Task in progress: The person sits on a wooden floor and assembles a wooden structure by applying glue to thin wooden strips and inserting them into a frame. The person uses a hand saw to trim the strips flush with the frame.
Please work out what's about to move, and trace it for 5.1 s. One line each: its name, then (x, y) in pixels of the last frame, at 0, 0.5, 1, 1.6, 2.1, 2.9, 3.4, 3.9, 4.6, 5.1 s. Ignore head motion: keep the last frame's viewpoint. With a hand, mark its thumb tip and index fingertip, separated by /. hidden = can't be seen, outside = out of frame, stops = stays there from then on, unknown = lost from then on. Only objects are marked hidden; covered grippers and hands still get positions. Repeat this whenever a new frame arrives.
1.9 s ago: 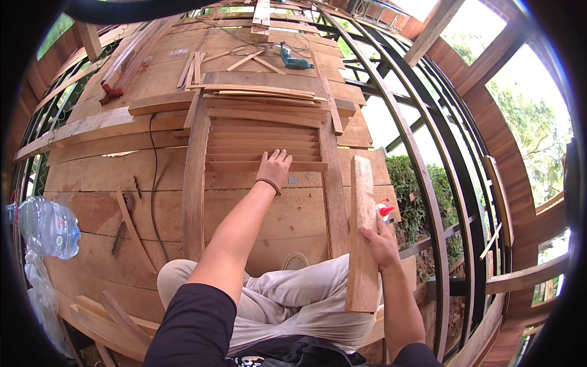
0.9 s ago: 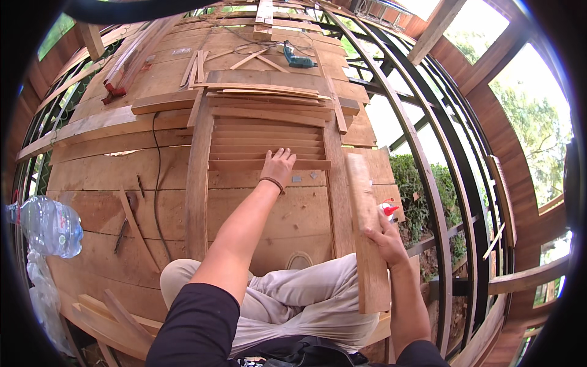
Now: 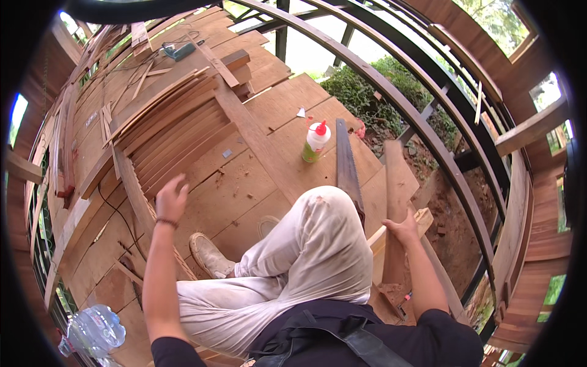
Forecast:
thick wooden block: (396, 206) (380, 202) stops
hand saw with brown handle: (347, 172) (347, 172) (347, 172) (347, 172) (347, 172) (347, 172) (347, 172) (347, 172) (348, 174) (364, 172)
left hand: (184, 187)/(181, 177) (158, 258)/(160, 256) (174, 253)/(176, 249) (188, 314)/(179, 306) (189, 307)/(185, 300) (191, 308)/(187, 301) (191, 308)/(187, 300) (187, 308)/(181, 301) (178, 306)/(173, 301) (207, 285)/(197, 276)
right hand: (386, 222)/(405, 209) (378, 216)/(391, 198) (343, 223)/(344, 213) (212, 206)/(194, 187) (163, 207)/(154, 187) (159, 202)/(151, 182) (155, 199)/(148, 187) (299, 140)/(290, 128) (350, 229)/(350, 221) (364, 199)/(367, 198)

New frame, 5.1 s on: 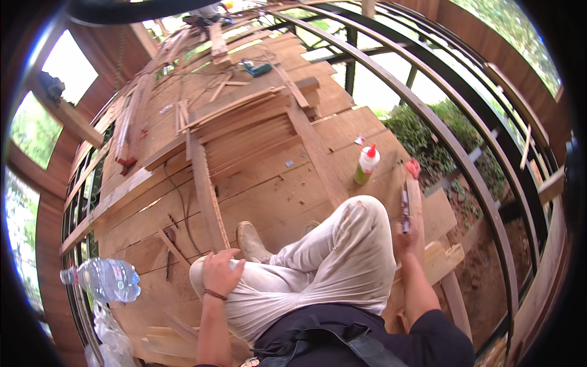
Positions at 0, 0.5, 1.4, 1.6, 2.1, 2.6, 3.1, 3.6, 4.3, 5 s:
hand saw with brown handle: (405, 197) (442, 170) (501, 177) (463, 189) (376, 139) (324, 174) (338, 184) (332, 190) (321, 189) (322, 190)
left hand: (243, 262)/(237, 253) (238, 284)/(233, 271) (176, 196)/(182, 185) (226, 175)/(232, 168) (287, 195)/(289, 195) (284, 169)/(286, 165) (297, 137)/(294, 141) (298, 138)/(295, 143) (294, 138)/(289, 142) (291, 138)/(288, 143)
right hand: (401, 222)/(404, 222) (440, 214)/(439, 218) (476, 276)/(487, 265) (448, 262)/(472, 227) (386, 259)/(383, 229) (337, 215)/(342, 204) (349, 216)/(353, 212) (342, 223)/(347, 218) (337, 223)/(344, 203) (340, 226)/(346, 206)

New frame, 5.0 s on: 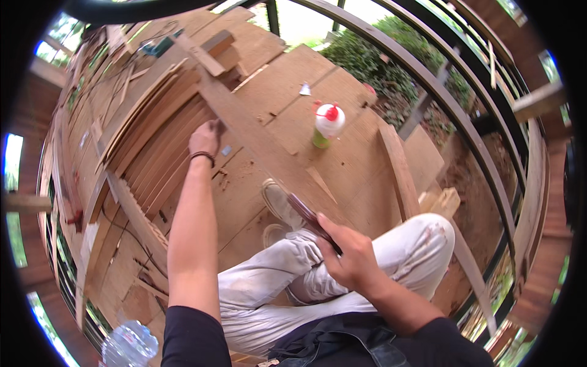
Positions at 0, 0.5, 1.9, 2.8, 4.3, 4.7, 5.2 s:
hand saw with brown handle: (280, 186) (292, 183) (274, 164) (278, 167) (289, 176) (287, 179) (297, 186)
left hand: (217, 119)/(217, 124) (229, 114)/(227, 122) (237, 127)/(227, 121) (232, 126)/(225, 121) stops
right hand: (321, 242)/(322, 215) (336, 236)/(337, 213) (317, 208)/(318, 187) (322, 209)/(321, 188) (331, 225)/(333, 203) (329, 225)/(331, 204) (339, 234)/(340, 211)

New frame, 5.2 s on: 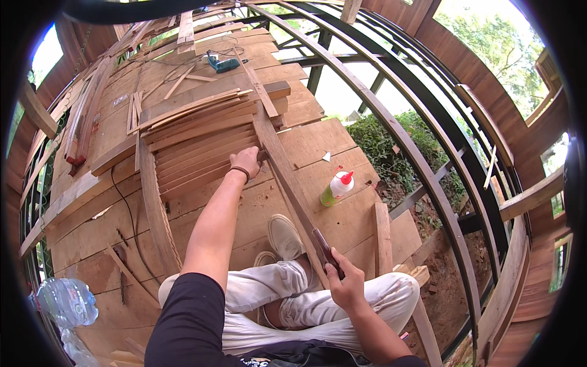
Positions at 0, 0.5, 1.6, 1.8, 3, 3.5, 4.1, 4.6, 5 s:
hand saw with brown handle: (305, 220) (300, 212) (387, 207) (380, 212) (374, 206) (374, 212) (366, 217) (359, 218) (352, 217)
left hand: (257, 164)/(255, 155) (253, 162)/(252, 155) (255, 163)/(250, 153) (256, 164)/(250, 153) (260, 136)/(250, 121) (255, 164)/(249, 149) (304, 185)/(300, 168) (295, 217)/(297, 209) (302, 219)/(304, 216)
right hand: (327, 265)/(332, 248) (319, 254)/(325, 239) (401, 238)/(403, 226) (391, 235)/(392, 222) (391, 238)/(392, 224) (388, 243)/(390, 225) (372, 255)/(374, 223) (357, 258)/(359, 224) (356, 244)/(358, 239)

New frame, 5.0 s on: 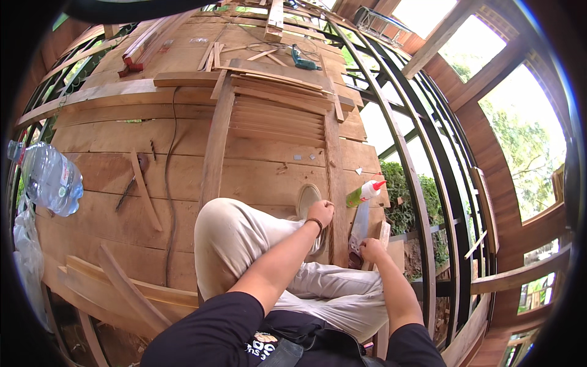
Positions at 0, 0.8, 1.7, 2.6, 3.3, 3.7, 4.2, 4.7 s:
green and white glue bottle with red nozzle: (364, 194) (364, 194) (364, 194) (393, 171) (340, 122) (329, 120) (323, 119) (321, 121)
left hand: (330, 207)/(331, 207) (279, 155)/(282, 136) (281, 148)/(285, 134) (283, 149)/(288, 138) stops
right hand: (360, 248)/(362, 245) (297, 164)/(296, 159) (304, 150)/(305, 142) (392, 178)/(400, 167) (332, 131)/(342, 120) (322, 130)/(331, 117) (318, 130)/(326, 116) (317, 133)/(324, 117)

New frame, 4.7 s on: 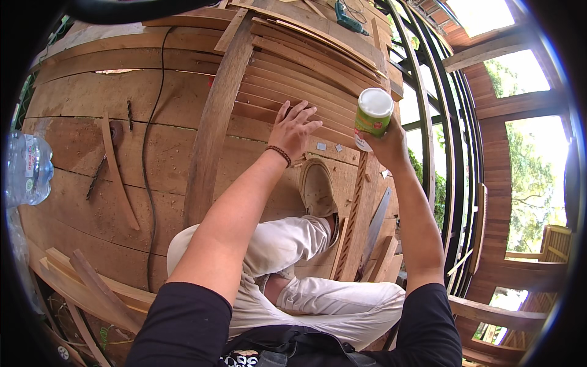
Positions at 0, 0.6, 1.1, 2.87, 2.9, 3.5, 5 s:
green and white glue bottle with red nozzle: (371, 120) (373, 120) (486, 177) (375, 122) (375, 122) (387, 114) (388, 207)
right hand: (360, 133)/(375, 113) (361, 132)/(374, 113) (457, 163)/(466, 155) (364, 132)/(378, 115) (364, 131)/(379, 115) (371, 121)/(389, 109) (374, 207)/(374, 203)

